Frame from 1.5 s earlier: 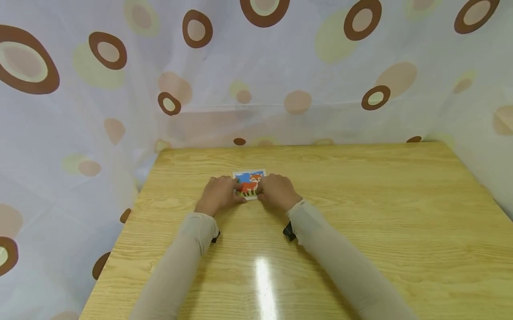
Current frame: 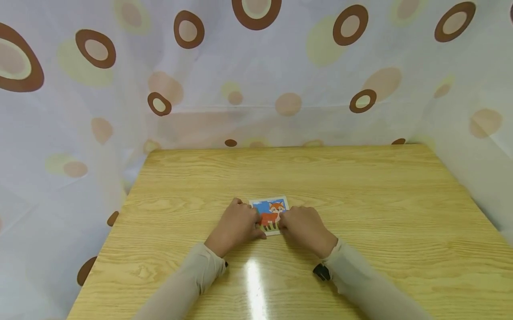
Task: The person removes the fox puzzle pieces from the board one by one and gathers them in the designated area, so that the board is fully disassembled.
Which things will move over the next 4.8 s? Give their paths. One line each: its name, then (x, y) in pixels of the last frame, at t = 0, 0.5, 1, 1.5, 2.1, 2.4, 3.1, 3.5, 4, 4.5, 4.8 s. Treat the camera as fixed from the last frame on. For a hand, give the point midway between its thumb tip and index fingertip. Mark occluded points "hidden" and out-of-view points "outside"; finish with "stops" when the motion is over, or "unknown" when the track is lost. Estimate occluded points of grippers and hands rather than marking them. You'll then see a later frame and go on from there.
fox puzzle board: (270, 216) (279, 225) stops
blue and green corner puzzle piece: (260, 207) (260, 207) (260, 207) (260, 207) (269, 218) stops
left hand: (267, 231) (274, 242) (274, 227) (272, 231) (273, 228) stops
right hand: (290, 226) (300, 235) (296, 231) (273, 215) stops

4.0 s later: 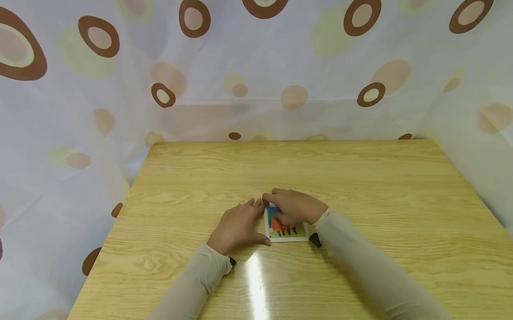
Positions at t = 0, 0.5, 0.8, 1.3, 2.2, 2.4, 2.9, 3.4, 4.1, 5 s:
blue and green corner puzzle piece: (273, 211) (272, 211) (273, 211) (277, 209) (313, 190) stops
right hand: (274, 209) (276, 210) (276, 207) (280, 206) (315, 186) (316, 185) (315, 186) (299, 193) (283, 210) (282, 209)

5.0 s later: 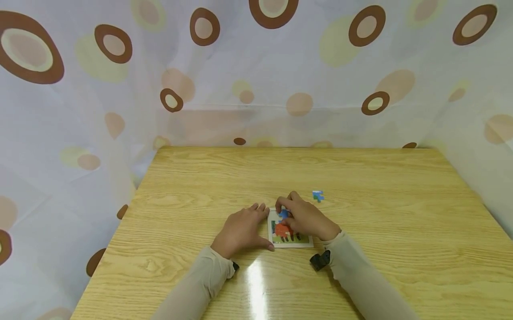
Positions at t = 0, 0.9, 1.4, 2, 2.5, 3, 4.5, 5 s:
blue puzzle piece with fox ear: (285, 214) (286, 214) (289, 213) (305, 204) (329, 195) (334, 194) hidden (335, 195)
right hand: (285, 215) (289, 213) (291, 210) (306, 200) (331, 191) (337, 192) (323, 197) (304, 210)

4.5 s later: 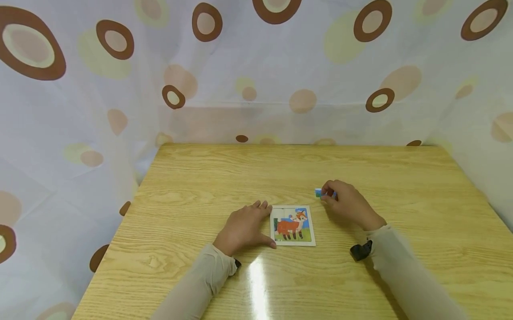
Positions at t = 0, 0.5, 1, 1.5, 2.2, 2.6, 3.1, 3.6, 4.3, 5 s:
fox face puzzle piece: (301, 213) (301, 213) (301, 213) (301, 214) (301, 214) (302, 214) (319, 202) (352, 197) (356, 193) (354, 193)
right hand: (325, 195) (306, 208) (306, 212) (306, 213) (304, 210) (306, 206) (322, 197) (353, 191) (357, 189) (355, 187)

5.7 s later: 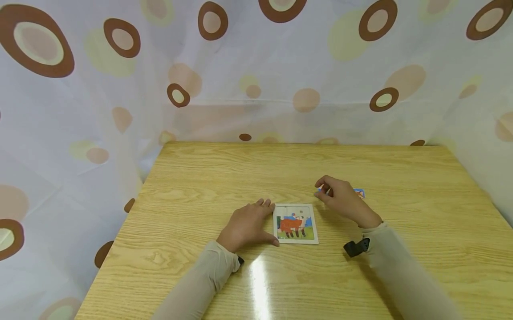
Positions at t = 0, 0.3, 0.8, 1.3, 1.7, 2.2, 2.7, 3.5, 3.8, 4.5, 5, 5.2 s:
green and orange puzzle piece: (283, 223) (283, 223) (283, 223) (283, 223) (283, 222) (283, 223) (283, 223) (283, 220) (290, 217) (322, 209) stops
right hand: (319, 190) (302, 195) (284, 211) (286, 218) (287, 218) (287, 217) (288, 219) (286, 216) (292, 215) (322, 204) (328, 208) (328, 208)

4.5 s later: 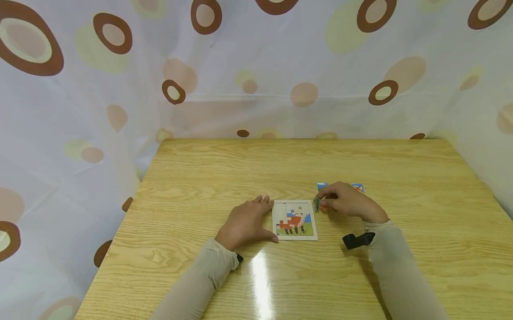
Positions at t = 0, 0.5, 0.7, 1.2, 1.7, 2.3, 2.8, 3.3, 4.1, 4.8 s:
right hand: (321, 200) (327, 204) (327, 203) (329, 199) (327, 201) (326, 202) (316, 198) (298, 206) (295, 214) (294, 213)

